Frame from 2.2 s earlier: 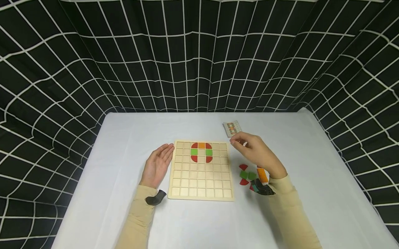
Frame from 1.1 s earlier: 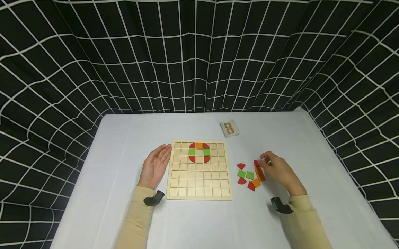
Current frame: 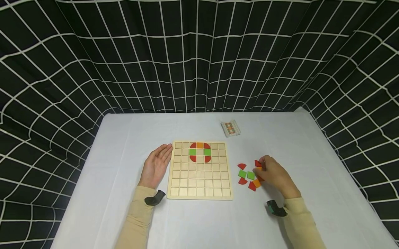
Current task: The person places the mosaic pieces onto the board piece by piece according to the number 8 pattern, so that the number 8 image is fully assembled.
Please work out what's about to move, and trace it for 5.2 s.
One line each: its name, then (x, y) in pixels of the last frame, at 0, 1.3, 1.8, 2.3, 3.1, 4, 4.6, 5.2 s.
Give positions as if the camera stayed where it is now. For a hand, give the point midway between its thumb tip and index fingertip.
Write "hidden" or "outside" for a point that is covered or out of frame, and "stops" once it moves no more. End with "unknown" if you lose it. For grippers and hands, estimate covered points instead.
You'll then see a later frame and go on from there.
orange square tile: (256, 171) (254, 162) (244, 153) (228, 146) (206, 148) (199, 157) (198, 159) (198, 160)
right hand: (261, 168) (256, 158) (246, 150) (229, 144) (207, 147) (200, 157) stops

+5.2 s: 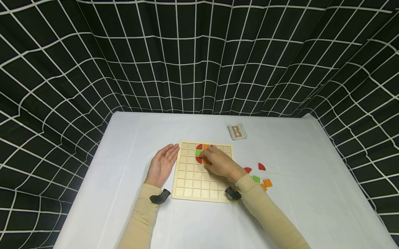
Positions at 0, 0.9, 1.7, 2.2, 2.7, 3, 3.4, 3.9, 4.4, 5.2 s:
right hand: (207, 161) (211, 161) (208, 158) (217, 155) (236, 151) (247, 151) (256, 151) (264, 150) (269, 157) (263, 168)

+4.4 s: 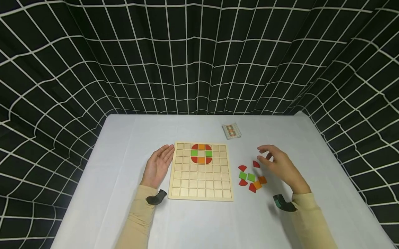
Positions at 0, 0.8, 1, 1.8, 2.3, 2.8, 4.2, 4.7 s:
red quarter-circle tile: (256, 165) (255, 164) (254, 164) (253, 160) (247, 153) (238, 150) (214, 161) (208, 166)
right hand: (262, 154) (257, 165) (257, 165) (258, 158) (252, 149) (243, 146) (217, 157) (211, 162)

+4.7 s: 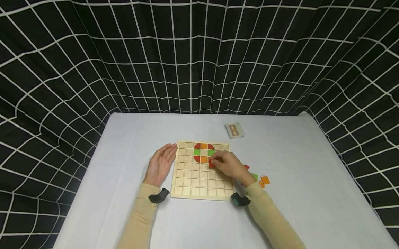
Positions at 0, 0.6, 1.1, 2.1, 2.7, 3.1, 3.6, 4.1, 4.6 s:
right hand: (214, 162) (214, 166) (214, 164) (234, 153) (248, 155) (255, 159) (263, 163) (270, 174) (270, 180)

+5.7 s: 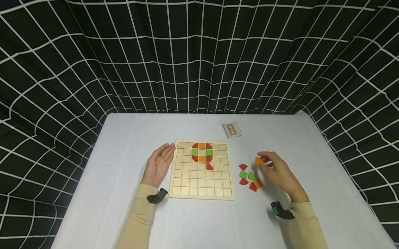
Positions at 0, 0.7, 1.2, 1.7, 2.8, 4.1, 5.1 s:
orange square tile: (259, 161) (243, 153) (228, 153) (216, 155) (202, 164) stops
right hand: (263, 161) (247, 153) (232, 151) (219, 156) (206, 165) (205, 170) (217, 159)

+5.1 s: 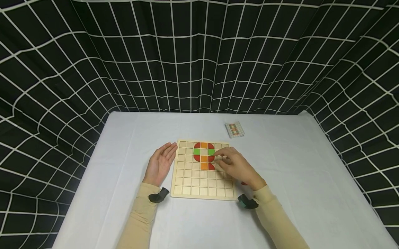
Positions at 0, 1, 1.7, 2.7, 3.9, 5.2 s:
red quarter-circle tile: hidden hidden (244, 167) (242, 159) (210, 152) (197, 163)
right hand: (219, 159) (242, 158) (247, 166) (245, 160) (217, 150) (203, 159)

